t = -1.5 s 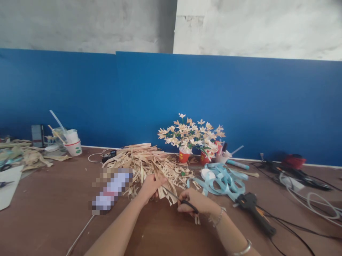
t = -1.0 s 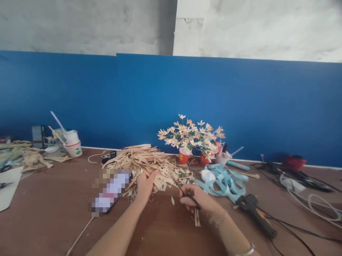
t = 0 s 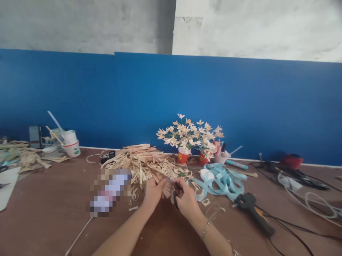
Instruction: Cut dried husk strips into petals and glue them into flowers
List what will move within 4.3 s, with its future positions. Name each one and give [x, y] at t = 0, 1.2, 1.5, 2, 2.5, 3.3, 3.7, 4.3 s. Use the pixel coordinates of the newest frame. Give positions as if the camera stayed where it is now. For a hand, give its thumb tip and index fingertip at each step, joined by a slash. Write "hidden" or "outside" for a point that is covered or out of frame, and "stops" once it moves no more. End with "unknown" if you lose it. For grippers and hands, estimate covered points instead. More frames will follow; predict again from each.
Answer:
black-handled scissors: [175, 191] [188, 179] [185, 183] [189, 181] [186, 183] [175, 194] stops
dried husk strip: [166, 185] [166, 181] [168, 183] [171, 184] [158, 175] stops
left hand: [167, 178]/[165, 185] [162, 173]/[161, 188] [171, 181]/[169, 187] [174, 189]/[172, 189] [158, 169]/[155, 173] [161, 171]/[159, 176] stops
right hand: [174, 193]/[171, 184] [180, 181]/[185, 174] [178, 182]/[182, 178] [182, 178]/[186, 176] [178, 184]/[181, 181] [169, 199]/[171, 200] stops

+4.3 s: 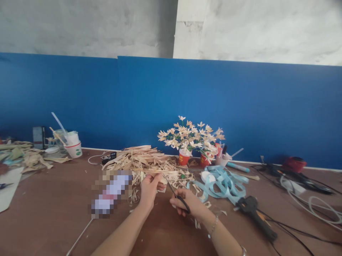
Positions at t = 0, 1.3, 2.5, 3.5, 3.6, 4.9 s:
black-handled scissors: [176, 196] [178, 201] [178, 205] [179, 205] [179, 205] [175, 201]
right hand: [169, 201]/[174, 202] [173, 209]/[176, 208] [176, 214]/[177, 211] [177, 215]/[178, 213] [177, 215]/[178, 212] [171, 209]/[172, 206]

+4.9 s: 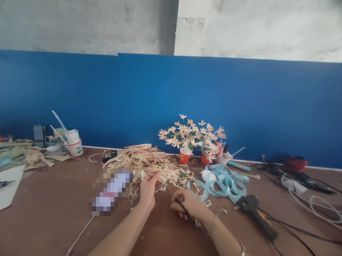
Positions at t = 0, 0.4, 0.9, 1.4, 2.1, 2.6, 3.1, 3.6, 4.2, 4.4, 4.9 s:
black-handled scissors: [176, 199] [175, 199] [175, 199] [175, 199] [182, 200] [181, 201] [182, 201] [190, 183] [191, 181] [191, 180] [185, 184]
dried husk strip: [160, 175] [160, 174] [160, 174] [160, 174] [163, 178] [166, 182] [167, 182] [163, 177] [171, 183] [172, 186] [168, 183]
left hand: [160, 173]/[158, 176] [161, 172]/[158, 175] [161, 173]/[159, 175] [162, 173]/[160, 175] [164, 177]/[163, 178] [168, 180]/[167, 182] [168, 179]/[167, 181] [165, 174]/[163, 175] [173, 186]/[169, 183] [171, 179]/[171, 186] [165, 172]/[168, 181]
right hand: [172, 207]/[173, 204] [171, 206]/[173, 204] [171, 206]/[173, 204] [169, 206]/[172, 204] [180, 210]/[180, 208] [178, 210]/[179, 210] [178, 211]/[179, 209] [183, 191]/[185, 189] [181, 181]/[186, 179] [181, 181]/[186, 179] [177, 189]/[181, 181]

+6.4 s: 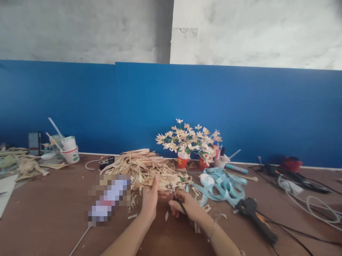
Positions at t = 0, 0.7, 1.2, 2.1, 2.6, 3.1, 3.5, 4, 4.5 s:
dried husk strip: [161, 186] [162, 184] [163, 184] [167, 186] [155, 177] [158, 181] stops
left hand: [160, 176]/[161, 180] [162, 178]/[164, 180] [161, 178]/[162, 182] [165, 180]/[168, 187] [153, 176]/[154, 177] [159, 179]/[159, 180] [159, 178]/[160, 180] [161, 182]/[160, 180] [158, 177]/[156, 180]
right hand: [169, 202]/[172, 203] [170, 196]/[173, 200] [167, 203]/[172, 200] [166, 200]/[170, 198] [163, 209]/[168, 207] [164, 200]/[170, 204] [162, 201]/[169, 203] [164, 199]/[171, 202] [166, 197]/[172, 202]

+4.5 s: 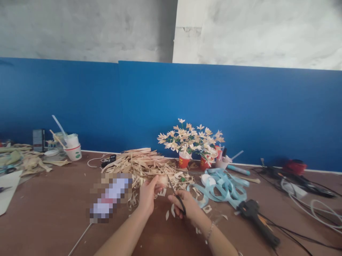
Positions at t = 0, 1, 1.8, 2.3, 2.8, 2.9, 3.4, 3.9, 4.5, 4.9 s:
black-handled scissors: [176, 195] [176, 196] [176, 198] [175, 199] [175, 199] [175, 198] [175, 199] [175, 201] [177, 204] [177, 205]
right hand: [167, 197]/[173, 202] [170, 198]/[173, 206] [169, 201]/[172, 207] [168, 201]/[172, 208] [168, 203]/[173, 207] [168, 202]/[173, 208] [168, 203]/[173, 208] [168, 207]/[173, 211] [171, 212]/[177, 217] [172, 213]/[177, 218]

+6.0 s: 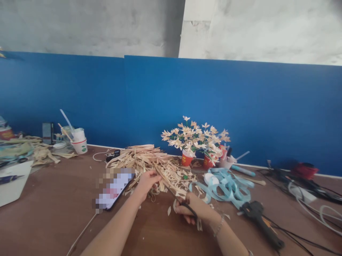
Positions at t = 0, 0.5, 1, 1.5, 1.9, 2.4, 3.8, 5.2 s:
black-handled scissors: [181, 203] [180, 204] [179, 204] [179, 202] [178, 200] [178, 199] [186, 188] [188, 186]
dried husk strip: [165, 180] [164, 179] [164, 178] [162, 176] [162, 176] [162, 176] [172, 183] [161, 179]
left hand: [162, 178]/[162, 177] [161, 176]/[161, 175] [162, 176]/[161, 174] [162, 174]/[161, 173] [162, 174]/[160, 173] [162, 175]/[160, 175] [173, 183]/[170, 181] [156, 174]/[156, 174]
right hand: [175, 211]/[177, 213] [175, 213]/[178, 217] [175, 212]/[177, 215] [175, 209]/[177, 214] [174, 207]/[176, 211] [174, 206]/[175, 209] [176, 188]/[180, 184] [179, 190]/[183, 184]

